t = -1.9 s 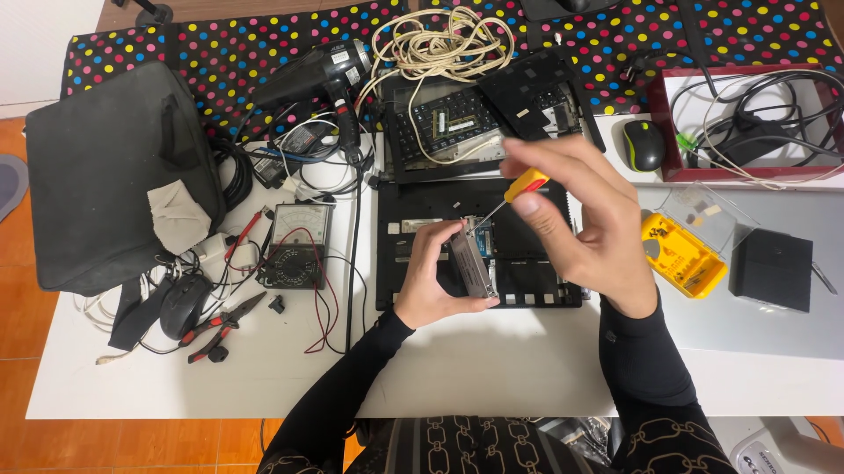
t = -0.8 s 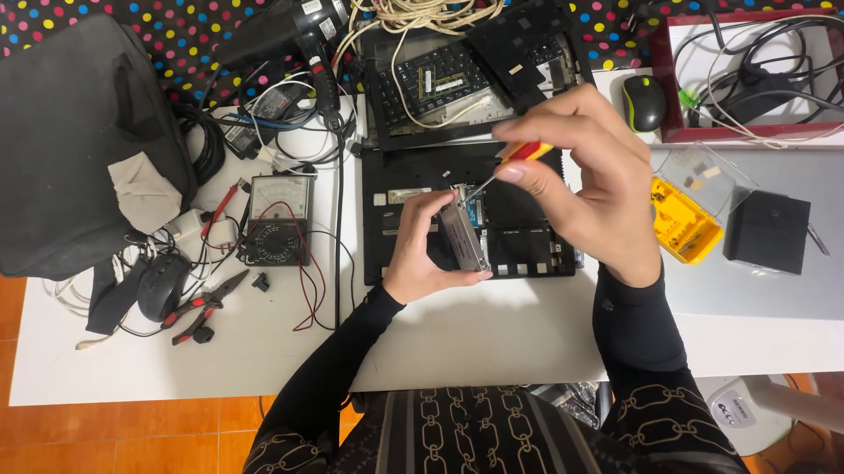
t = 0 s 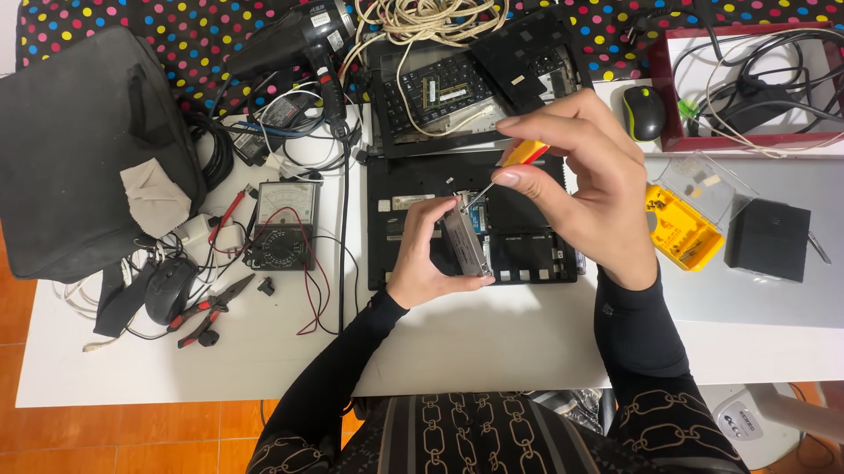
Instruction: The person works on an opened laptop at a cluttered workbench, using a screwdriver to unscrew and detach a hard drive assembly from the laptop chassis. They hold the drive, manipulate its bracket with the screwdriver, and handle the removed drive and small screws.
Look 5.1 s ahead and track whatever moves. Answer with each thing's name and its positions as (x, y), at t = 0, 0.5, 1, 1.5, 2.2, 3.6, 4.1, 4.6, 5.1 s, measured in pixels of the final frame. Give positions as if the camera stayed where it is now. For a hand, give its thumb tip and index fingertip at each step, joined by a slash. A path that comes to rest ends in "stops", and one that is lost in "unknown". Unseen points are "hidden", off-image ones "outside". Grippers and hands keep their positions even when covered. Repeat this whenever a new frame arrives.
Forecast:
yellow and red screwdriver: (510, 162) (514, 154) (521, 153) (518, 153) (521, 142) (463, 186) (463, 187) (466, 183) (567, 156)
hard drive in metal bracket: (467, 240) (466, 240) (467, 241) (466, 240) (467, 240) (446, 226) (448, 227) (449, 227) (451, 216)
left hand: (486, 280)/(455, 199) (487, 280)/(453, 199) (487, 280)/(454, 200) (487, 280)/(455, 200) (488, 279)/(455, 200) (475, 248)/(426, 183) (476, 249)/(429, 184) (479, 252)/(433, 182) (477, 248)/(434, 179)
right hand: (501, 175)/(512, 123) (509, 162)/(516, 112) (523, 151)/(520, 94) (511, 165)/(517, 103) (522, 140)/(523, 87) (441, 195)/(445, 186) (441, 196)/(450, 188) (448, 195)/(455, 185) (541, 167)/(549, 157)

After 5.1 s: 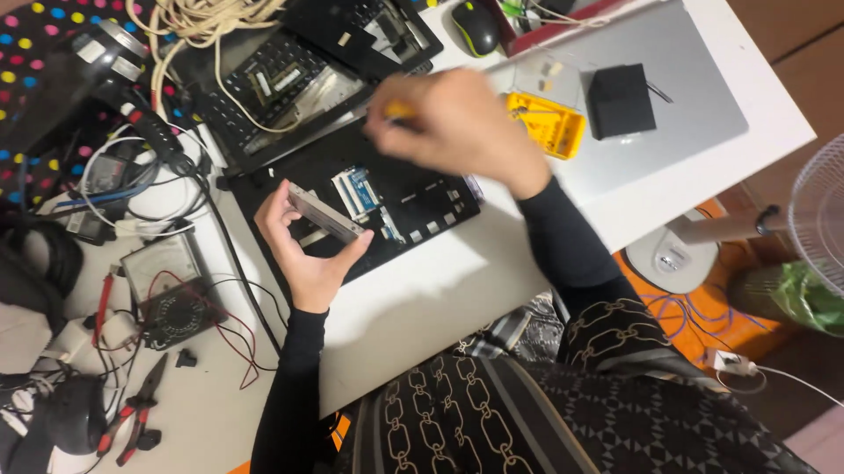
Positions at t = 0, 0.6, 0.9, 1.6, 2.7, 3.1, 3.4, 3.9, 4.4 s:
yellow and red screwdriver: (400, 112) (576, 122) (576, 129) (438, 115) (365, 181) (355, 174) (357, 168) (347, 199) (351, 200)
hard drive in metal bracket: (324, 215) (314, 205) (313, 206) (306, 218) (327, 228) stops
left hand: (368, 234)/(285, 186) (351, 227)/(279, 179) (313, 219)/(271, 175) (356, 234)/(246, 194) (372, 241)/(307, 217) (371, 240)/(307, 214) (368, 236)/(303, 212) (368, 237)/(312, 211) (367, 238)/(311, 209)
right hand: (379, 134)/(383, 119) (553, 124)/(561, 118) (556, 135)/(562, 127) (404, 135)/(403, 88) (362, 188)/(356, 133) (349, 183)/(339, 132) (339, 188)/(349, 143) (324, 223)/(325, 185) (333, 214)/(327, 192)

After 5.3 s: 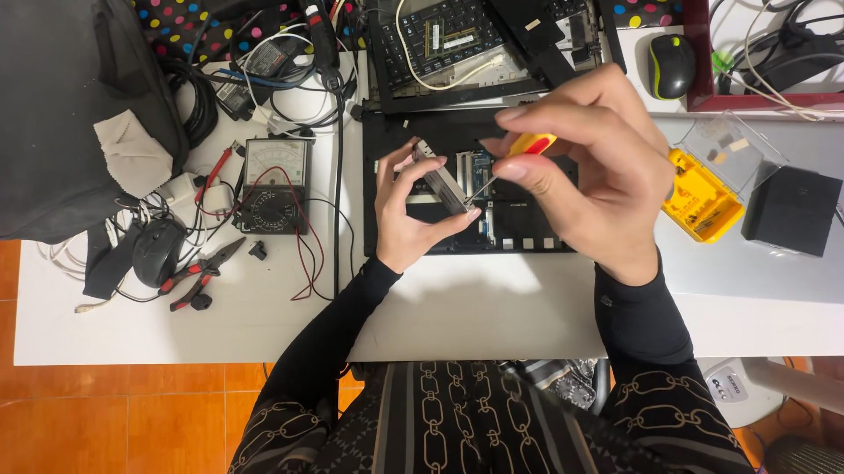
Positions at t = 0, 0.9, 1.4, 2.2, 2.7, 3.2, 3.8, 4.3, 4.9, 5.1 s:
yellow and red screwdriver: (520, 150) (511, 155) (504, 163) (507, 166) (510, 160) (514, 158) (511, 168) (511, 161) (514, 150) (511, 153)
right hand: (499, 158)/(513, 111) (490, 168)/(501, 121) (487, 174)/(498, 126) (489, 182)/(498, 132) (497, 173)/(502, 118) (508, 163)/(510, 103) (492, 183)/(504, 138) (495, 178)/(504, 126) (500, 170)/(513, 111) (492, 175)/(503, 110)

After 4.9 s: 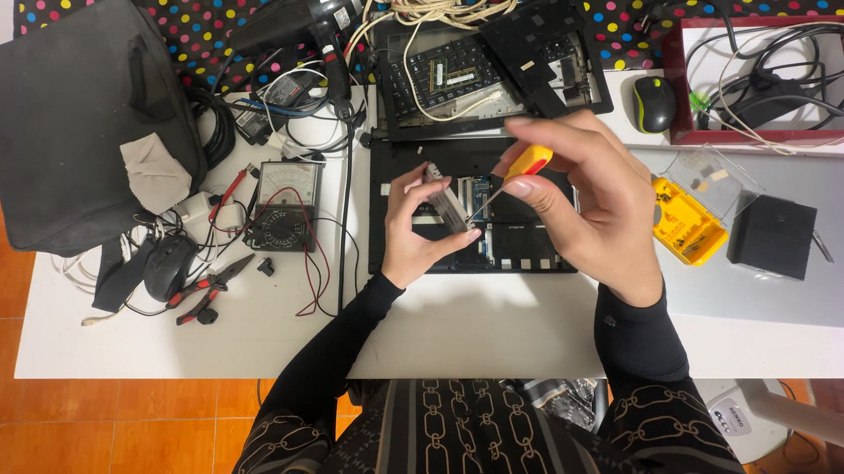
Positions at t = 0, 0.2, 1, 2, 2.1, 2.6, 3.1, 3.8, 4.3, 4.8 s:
yellow and red screwdriver: (518, 170) (516, 172) (519, 168) (520, 169) (524, 161) (528, 152) (535, 147) (505, 194) (483, 203) (487, 204)
right hand: (506, 188)/(517, 136) (499, 192)/(508, 135) (504, 187)/(513, 127) (502, 181)/(515, 136) (512, 173)/(527, 111) (520, 159)/(529, 96) (518, 156)/(545, 96) (486, 206)/(482, 187) (467, 218)/(482, 207) (476, 215)/(489, 206)

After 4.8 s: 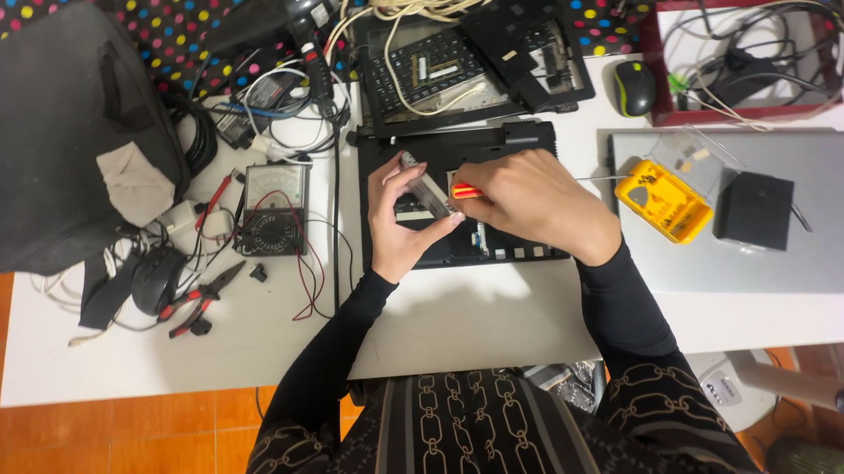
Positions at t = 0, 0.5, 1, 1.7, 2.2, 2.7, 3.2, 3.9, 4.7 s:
yellow and red screwdriver: (471, 190) (726, 176) (704, 203) (498, 197) (483, 166) (478, 177) (496, 126) (583, 103) (517, 117)
hard drive in metal bracket: (427, 190) (441, 178) (447, 181) (458, 196) (467, 202) (467, 231) (457, 215) (458, 218) (458, 227)
left hand: (458, 216)/(422, 166) (465, 203)/(435, 156) (465, 200)/(438, 157) (440, 182)/(451, 161) (430, 212)/(445, 161) (483, 273)/(454, 179) (482, 256)/(439, 169) (482, 258)/(436, 177) (481, 264)/(438, 183)
right hand: (461, 202)/(473, 191) (700, 170)/(716, 164) (683, 201)/(698, 195) (483, 254)/(479, 149) (454, 217)/(471, 160) (451, 224)/(475, 184) (485, 156)/(476, 101) (567, 107)/(593, 53) (497, 128)/(518, 63)

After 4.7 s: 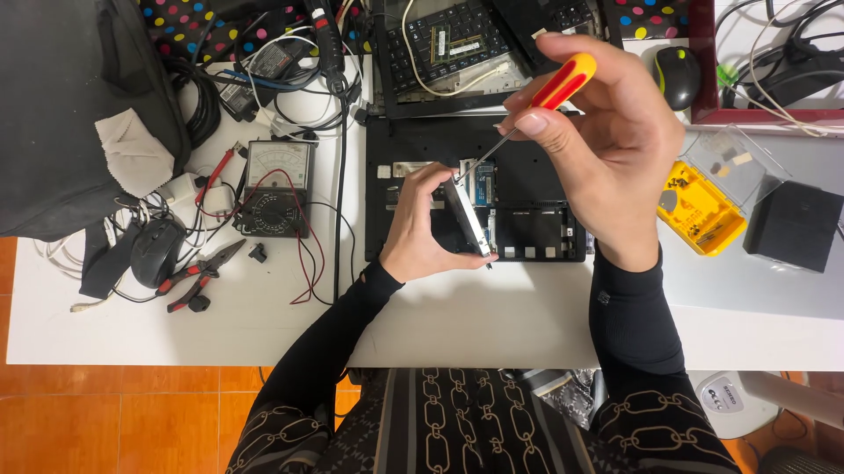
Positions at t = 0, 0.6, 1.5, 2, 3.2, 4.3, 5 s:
yellow and red screwdriver: (543, 103) (509, 136) (497, 151) (508, 139) stops
right hand: (519, 114)/(550, 40) (489, 152)/(504, 100) (486, 155)/(473, 128) (486, 155)/(485, 95) (501, 137)/(506, 75) (481, 151)/(499, 96) (491, 146)/(506, 93)

